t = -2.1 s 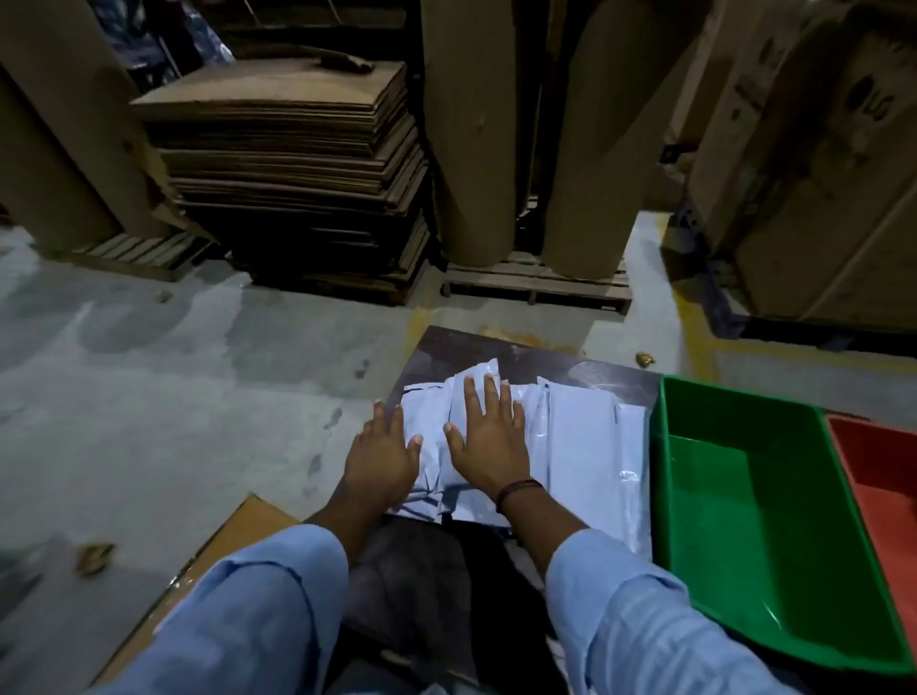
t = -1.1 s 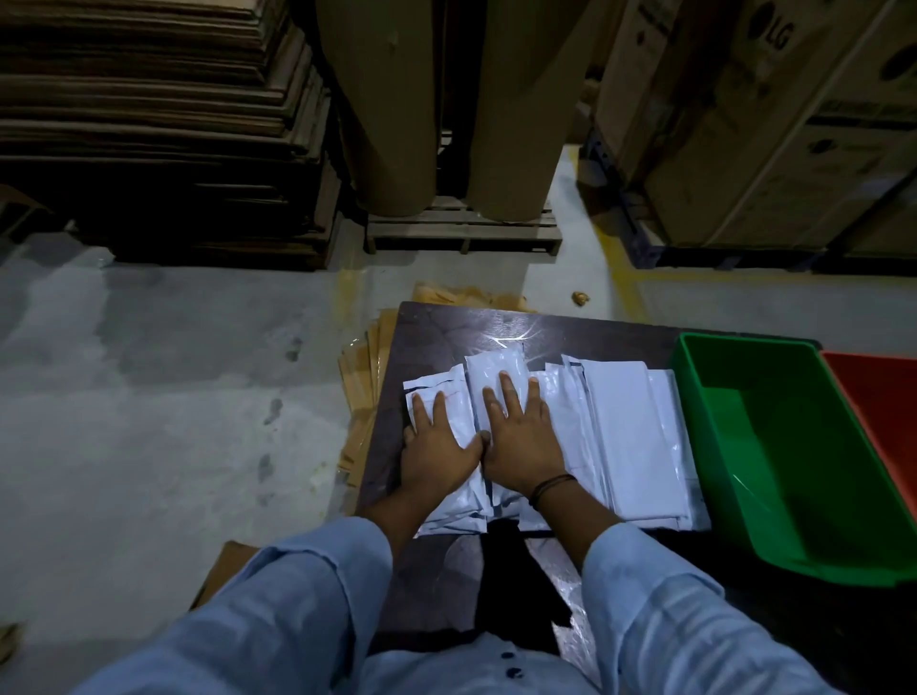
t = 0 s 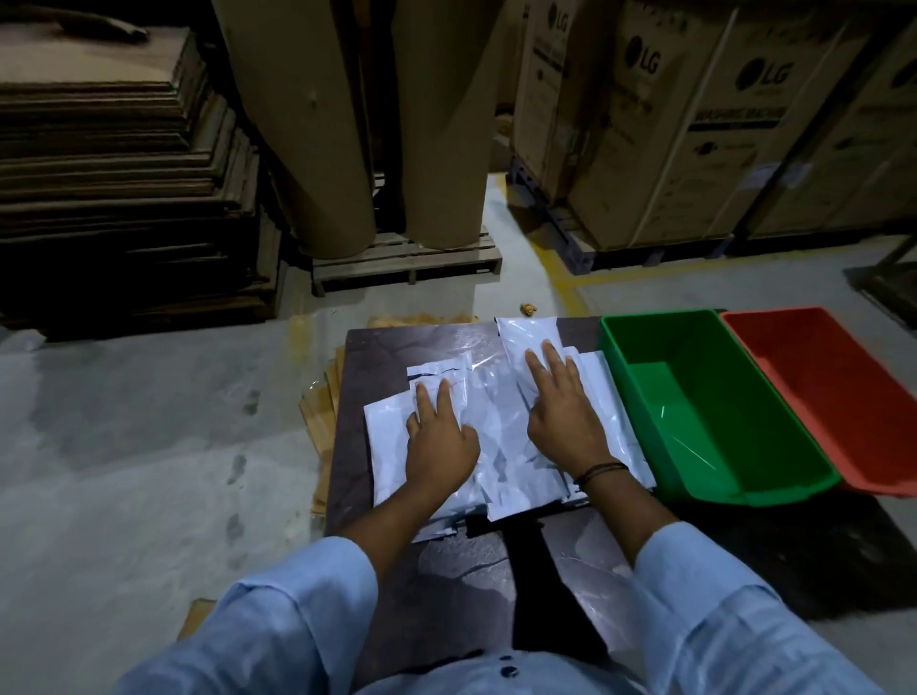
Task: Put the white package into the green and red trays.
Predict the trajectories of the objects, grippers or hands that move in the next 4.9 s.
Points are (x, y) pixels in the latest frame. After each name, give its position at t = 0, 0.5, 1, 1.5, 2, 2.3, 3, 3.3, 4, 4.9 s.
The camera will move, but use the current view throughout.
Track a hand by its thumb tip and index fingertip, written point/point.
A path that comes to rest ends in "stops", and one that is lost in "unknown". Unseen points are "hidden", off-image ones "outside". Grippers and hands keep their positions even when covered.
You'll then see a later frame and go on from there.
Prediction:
white plastic package: (542, 390) (692, 361) (693, 415) (679, 414) (694, 421) (702, 428) stops
white plastic package: (447, 437) (595, 391) (655, 419) (660, 423) (663, 419) (705, 400) (660, 420) (655, 428) (665, 429) (670, 432)
left hand: (467, 424)/(446, 379) (612, 381)/(594, 333) (668, 404)/(636, 363) (675, 411)/(646, 367) (678, 407)/(651, 362) (719, 394)/(698, 348) (695, 417)/(656, 383) (702, 417)/(644, 395) (710, 413)/(656, 384) (534, 404)/(485, 386)
right hand: (547, 405)/(535, 352) (702, 378)/(696, 328) (700, 426)/(684, 383) (666, 430)/(677, 387) (691, 410)/(686, 384) (754, 372)/(742, 338) (753, 383)/(738, 349) (752, 381)/(736, 349) (753, 382)/(736, 349) (585, 404)/(575, 372)

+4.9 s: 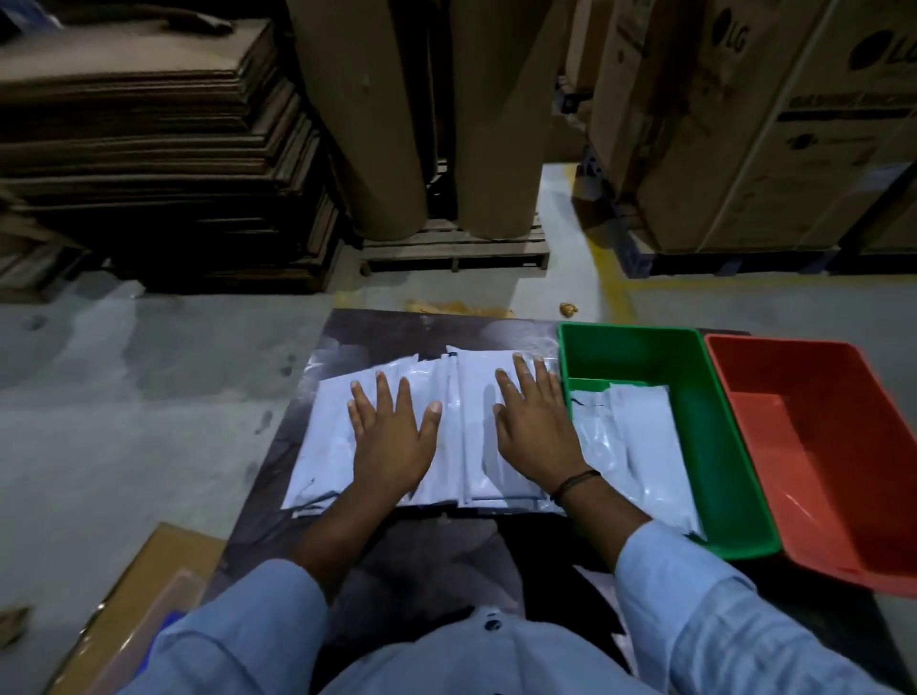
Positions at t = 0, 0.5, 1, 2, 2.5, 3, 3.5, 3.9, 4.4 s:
white plastic package: (430, 430) (430, 430) (430, 430) (396, 427) (434, 396) (625, 380) (854, 430) (821, 467) (813, 470)
white plastic package: (327, 441) (327, 441) (327, 441) (320, 428) (350, 398) (514, 374) (744, 413) (793, 428) (782, 426)
left hand: (432, 402)/(401, 377) (338, 436)/(307, 417) (364, 433)/(325, 398) (335, 437)/(316, 398) (368, 405)/(351, 364) (532, 386)/(515, 338) (767, 431)/(732, 374) (812, 441)/(778, 382) (801, 438)/(766, 382)
right hand: (501, 412)/(503, 378) (390, 441)/(403, 399) (363, 455)/(393, 402) (383, 440)/(378, 393) (431, 403)/(421, 360) (619, 385)/(611, 334) (864, 444)/(839, 393) (806, 506)/(804, 438) (789, 481)/(789, 442)

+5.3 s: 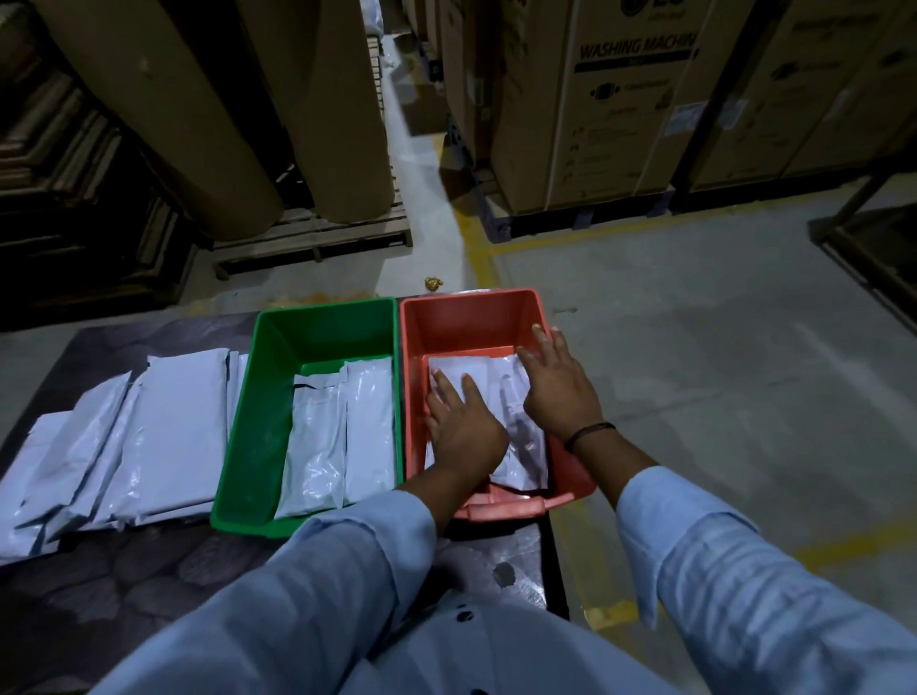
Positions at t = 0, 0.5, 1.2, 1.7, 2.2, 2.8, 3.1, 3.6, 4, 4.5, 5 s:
white plastic package: (461, 418) (461, 428) (462, 421) (440, 416) stops
white plastic package: (24, 480) (24, 480) (24, 480) (24, 480) (24, 480) (24, 480) (24, 480) (24, 480) (24, 480) (25, 483) (1, 486)
left hand: (494, 420)/(462, 376) (501, 429)/(469, 396) (496, 410)/(461, 382) (444, 374)/(426, 347) (223, 401)/(229, 383) (48, 422)/(46, 402) (17, 448)/(22, 433) (2, 479)/(32, 456) (38, 496)/(33, 458) (23, 496)/(40, 470) outside/(12, 467)
right hand: (537, 385)/(524, 350) (535, 384)/(519, 340) (528, 386)/(517, 343) (474, 369)/(480, 323) (312, 359)/(317, 322) (129, 404)/(143, 367) (90, 426)/(97, 390) (48, 461)/(67, 440) (4, 463)/(54, 419) (40, 457)/(71, 410) (22, 443)/(34, 394)

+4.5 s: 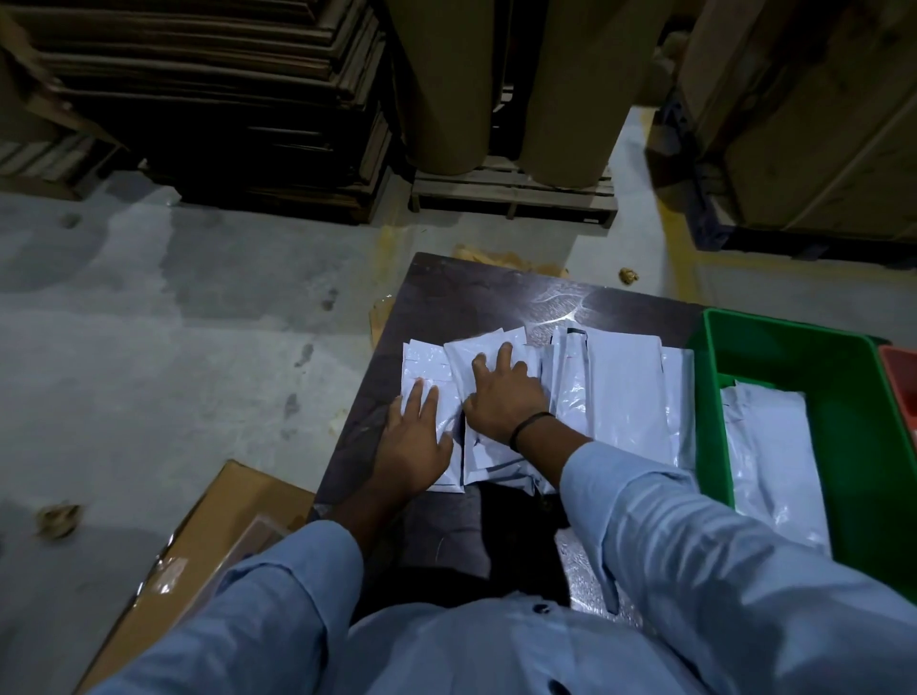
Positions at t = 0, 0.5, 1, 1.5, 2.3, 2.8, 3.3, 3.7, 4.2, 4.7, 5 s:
white plastic package: (491, 400) (497, 393) (593, 332) (773, 395) (784, 464) (796, 470) (813, 475) stops
white plastic package: (431, 411) (431, 413) (497, 363) (632, 372) (670, 393) (693, 401) (811, 445) (747, 452) (729, 453) (741, 452) (754, 454)
left hand: (451, 430)/(433, 400) (442, 425)/(428, 394) (508, 383)/(489, 340) (651, 402)/(633, 351) (695, 422)/(671, 371) (719, 425)/(692, 373) (841, 471)/(811, 409) (803, 491)/(765, 424) (818, 494)/(743, 439) (820, 486)/(771, 426) (784, 431)/(766, 381)
right hand: (463, 395)/(482, 352) (470, 381)/(478, 332) (582, 327)/(592, 273) (770, 391)/(799, 336) (769, 461)/(791, 415) (792, 447)/(804, 406) (890, 467)/(874, 421) (881, 466)/(863, 429) (882, 461)/(864, 437) (878, 459)/(860, 433) (845, 437)/(827, 400)

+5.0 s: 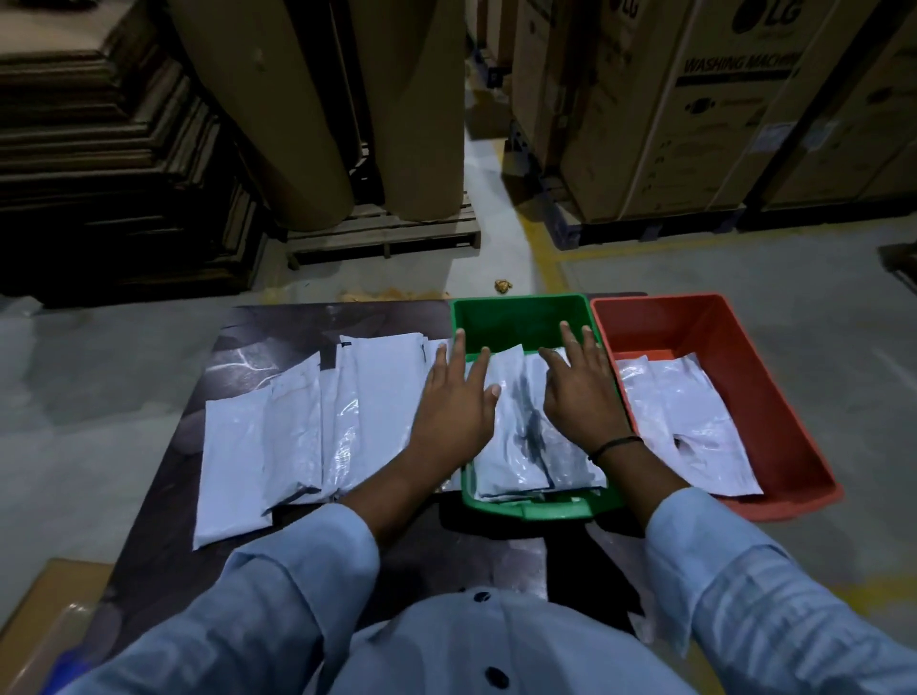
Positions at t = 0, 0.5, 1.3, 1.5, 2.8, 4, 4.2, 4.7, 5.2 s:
white plastic package: (292, 431) (292, 431) (292, 431) (297, 441) (398, 342) (705, 405) (697, 406) (716, 410) (716, 410)
white plastic package: (232, 467) (232, 467) (232, 467) (231, 468) (328, 361) (668, 359) (662, 365) (683, 381) (670, 422)
left hand: (494, 385)/(482, 348) (295, 414)/(275, 389) (248, 484)/(218, 449) (238, 489)/(209, 459) (329, 376)/(311, 332) (678, 376)/(648, 326) (673, 381)/(641, 331) (702, 395)/(665, 350) (731, 435)/(683, 394)
right hand: (558, 379)/(547, 352) (406, 393)/(401, 356) (272, 457)/(277, 427) (254, 463)/(286, 427) (391, 359)/(385, 313) (696, 419)/(690, 400) (690, 436)/(689, 416) (745, 384)/(740, 368) (736, 394)/(729, 378)

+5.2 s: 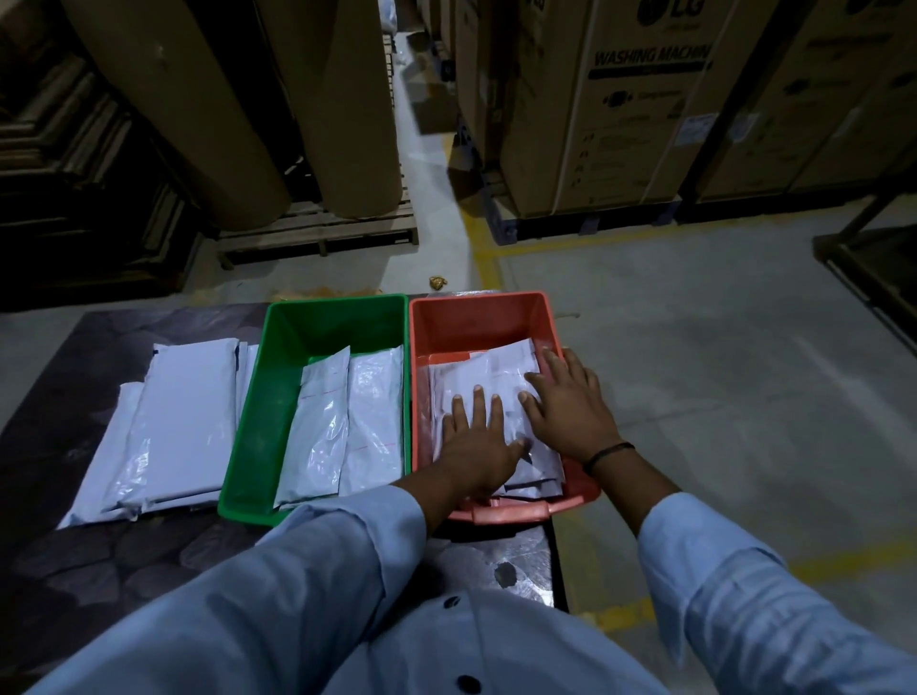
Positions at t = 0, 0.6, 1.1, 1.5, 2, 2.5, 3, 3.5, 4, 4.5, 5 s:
white plastic package: (192, 420) (192, 420) (192, 420) (192, 420) (192, 420) (192, 420) (190, 425) (182, 423) (149, 402) (246, 416) (343, 416)
white plastic package: (103, 456) (103, 456) (103, 456) (103, 456) (103, 456) (103, 456) (82, 451) (64, 446) (46, 381) (147, 397) (210, 393)
left hand: (523, 434)/(492, 393) (517, 420)/(482, 390) (437, 375)/(436, 341) (256, 378)/(250, 343) (99, 424)/(100, 397) (118, 479)/(121, 446) (120, 481)/(95, 458) (82, 462)/(73, 422) (60, 403)/(45, 357) (163, 417)/(157, 368) (227, 415)/(217, 365)
right hand: (526, 393)/(530, 376) (527, 393)/(532, 379) (502, 381)/(509, 356) (381, 370)/(391, 345) (192, 391)/(209, 362) (140, 425)/(167, 371) (156, 440)/(174, 384) (141, 425)/(172, 373) (109, 401)/(142, 345) (212, 413)/(242, 357) (312, 410)/(337, 363)

